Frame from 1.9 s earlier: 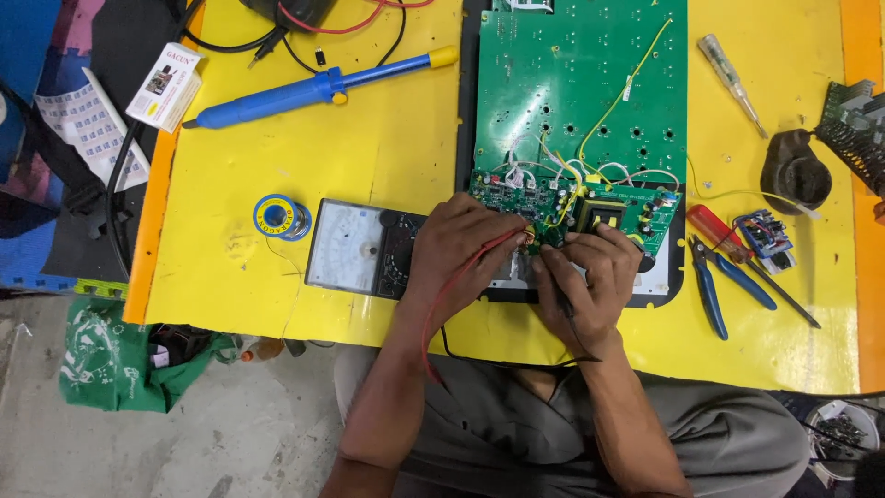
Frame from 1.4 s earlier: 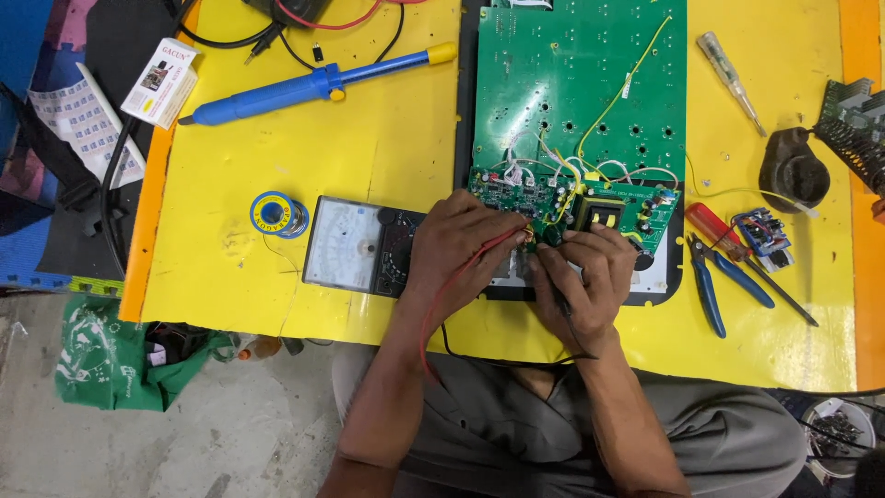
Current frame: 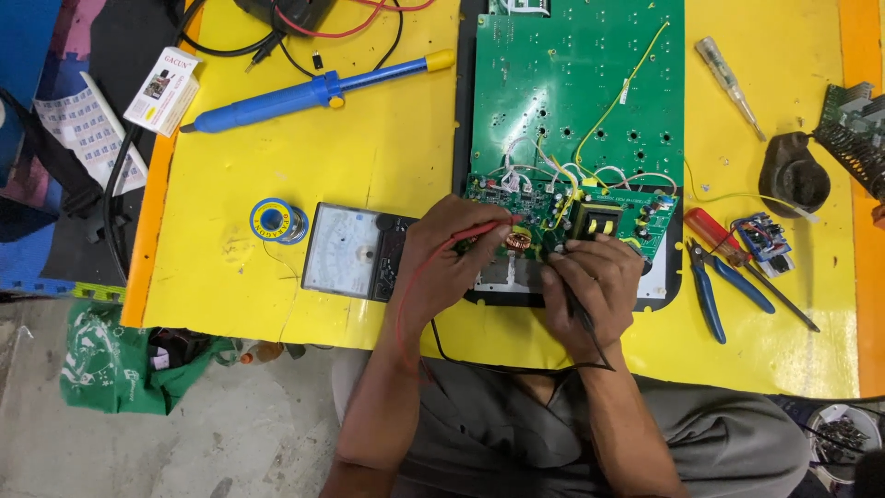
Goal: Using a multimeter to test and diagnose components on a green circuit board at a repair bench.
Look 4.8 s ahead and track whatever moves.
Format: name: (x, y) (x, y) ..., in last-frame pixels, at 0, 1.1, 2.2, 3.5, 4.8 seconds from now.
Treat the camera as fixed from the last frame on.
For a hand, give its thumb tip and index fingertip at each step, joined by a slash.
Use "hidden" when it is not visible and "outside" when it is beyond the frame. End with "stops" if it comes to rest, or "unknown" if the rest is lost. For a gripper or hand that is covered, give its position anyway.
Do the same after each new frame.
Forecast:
narrow green circuit board: (568, 217) (569, 228) (566, 241) (578, 243) (574, 231)
red multimeter probe: (483, 228) (433, 199) (449, 189) (458, 194) (467, 186)
black multimeter probe: (574, 302) (645, 279) (628, 260) (642, 254) (665, 285)
left hand: (510, 236)/(511, 210) (451, 194)/(456, 173) (460, 186)/(466, 165) (471, 194)/(478, 173) (474, 193)/(482, 166)
right hand: (543, 262)/(548, 255) (619, 264)/(672, 227) (612, 246)/(645, 208) (636, 252)/(644, 215) (617, 271)/(666, 248)

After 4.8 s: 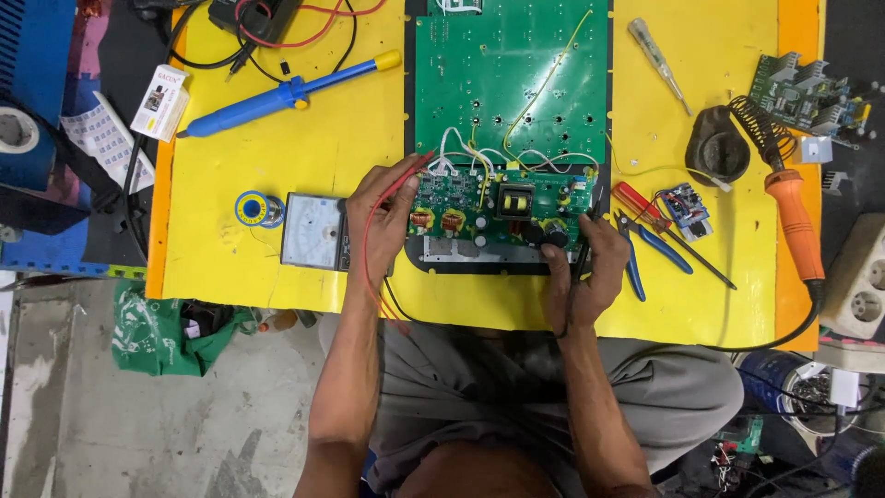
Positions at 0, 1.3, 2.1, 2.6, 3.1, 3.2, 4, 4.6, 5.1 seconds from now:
narrow green circuit board: (501, 208) (501, 216) (513, 184) (512, 189) (520, 194) (509, 196) stops
red multimeter probe: (408, 174) (395, 172) (397, 144) (400, 155) (410, 162) (421, 186) (483, 231) stops
black multimeter probe: (584, 252) (603, 277) (634, 224) (632, 226) (631, 248) (637, 256) (567, 242) (559, 236) (555, 232)
left hand: (415, 180)/(419, 156) (415, 172)/(424, 165) (420, 141)/(420, 177) (423, 151)/(424, 183) (409, 161)/(423, 167) (429, 188)/(434, 176) (488, 241)/(490, 219) stops
right hand: (544, 241)/(584, 218) (568, 257)/(591, 243) (611, 192)/(609, 215) (604, 193)/(604, 222) (626, 212)/(627, 202) (635, 225)/(649, 196) (542, 229)/(547, 207) (537, 227)/(540, 205) (534, 225)/(538, 205)

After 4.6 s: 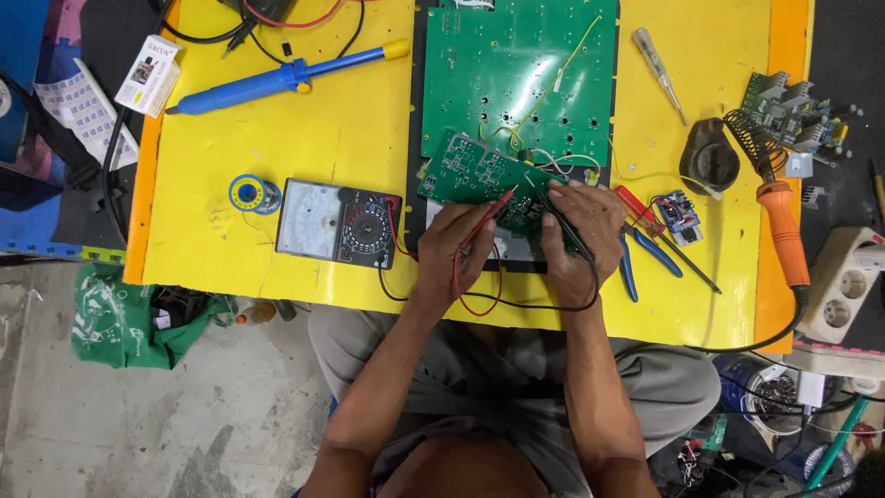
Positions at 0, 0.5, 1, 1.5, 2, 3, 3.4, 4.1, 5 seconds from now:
red multimeter probe: (491, 214) (488, 212) (488, 213) (482, 266) (474, 222) stops
black multimeter probe: (564, 224) (560, 220) (561, 225) (532, 272) (555, 234) stops
left hand: (491, 222)/(497, 202) (491, 224)/(495, 201) (490, 224)/(494, 201) (500, 256)/(505, 235) (483, 219)/(490, 198) stops
right hand: (544, 215)/(547, 193) (540, 212)/(544, 192) (542, 218)/(547, 190) (505, 244)/(509, 234) (530, 215)/(538, 203) stops

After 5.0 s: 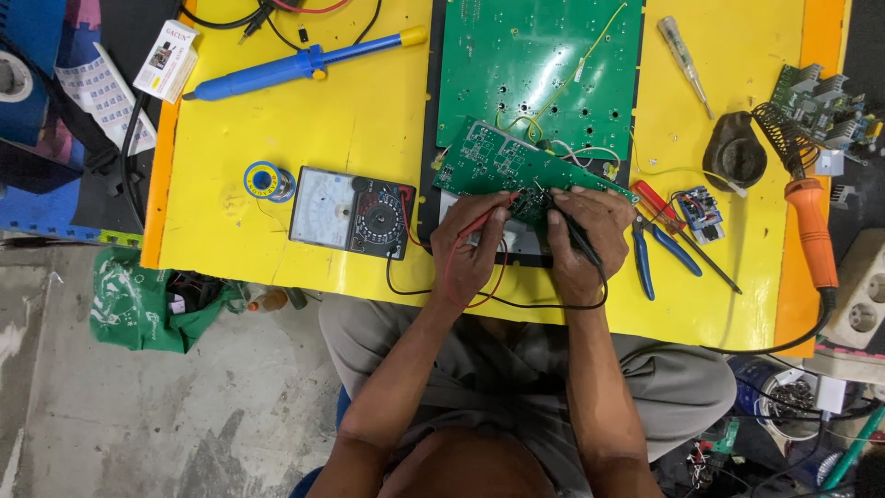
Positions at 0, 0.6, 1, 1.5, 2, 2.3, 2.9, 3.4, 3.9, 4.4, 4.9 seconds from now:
red multimeter probe: (489, 216) (490, 216) (490, 217) (463, 205) (503, 238) (493, 231) stops
black multimeter probe: (574, 228) (575, 229) (579, 231) (649, 249) (602, 257) (589, 260) (566, 245) stops
left hand: (497, 211)/(507, 192) (497, 211)/(506, 193) (497, 212)/(505, 195) (469, 211)/(473, 188) (514, 232)/(520, 211) (513, 223)/(510, 203) (510, 225)/(512, 203) stops
right hand: (548, 209)/(554, 195) (547, 211)/(554, 196) (556, 214)/(559, 198) (642, 225)/(662, 203) (592, 250)/(611, 227) (571, 243)/(584, 224) (538, 221)/(542, 206) (535, 220)/(540, 206) (536, 220)/(541, 207) (545, 227)/(547, 210) (543, 231)/(547, 218)

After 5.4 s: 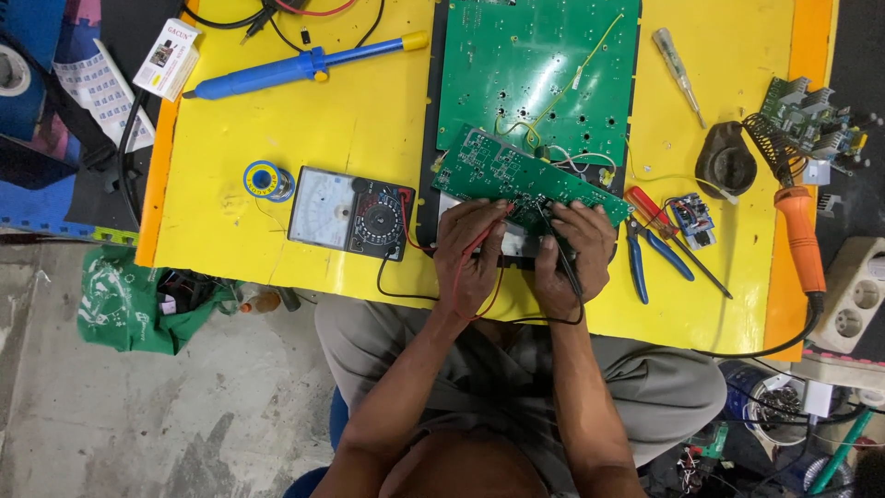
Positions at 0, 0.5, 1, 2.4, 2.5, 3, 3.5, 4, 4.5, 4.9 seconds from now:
right hand: (545, 236)/(551, 223) (548, 230)/(554, 219) (550, 229)/(556, 219) (530, 228)/(534, 214) stops

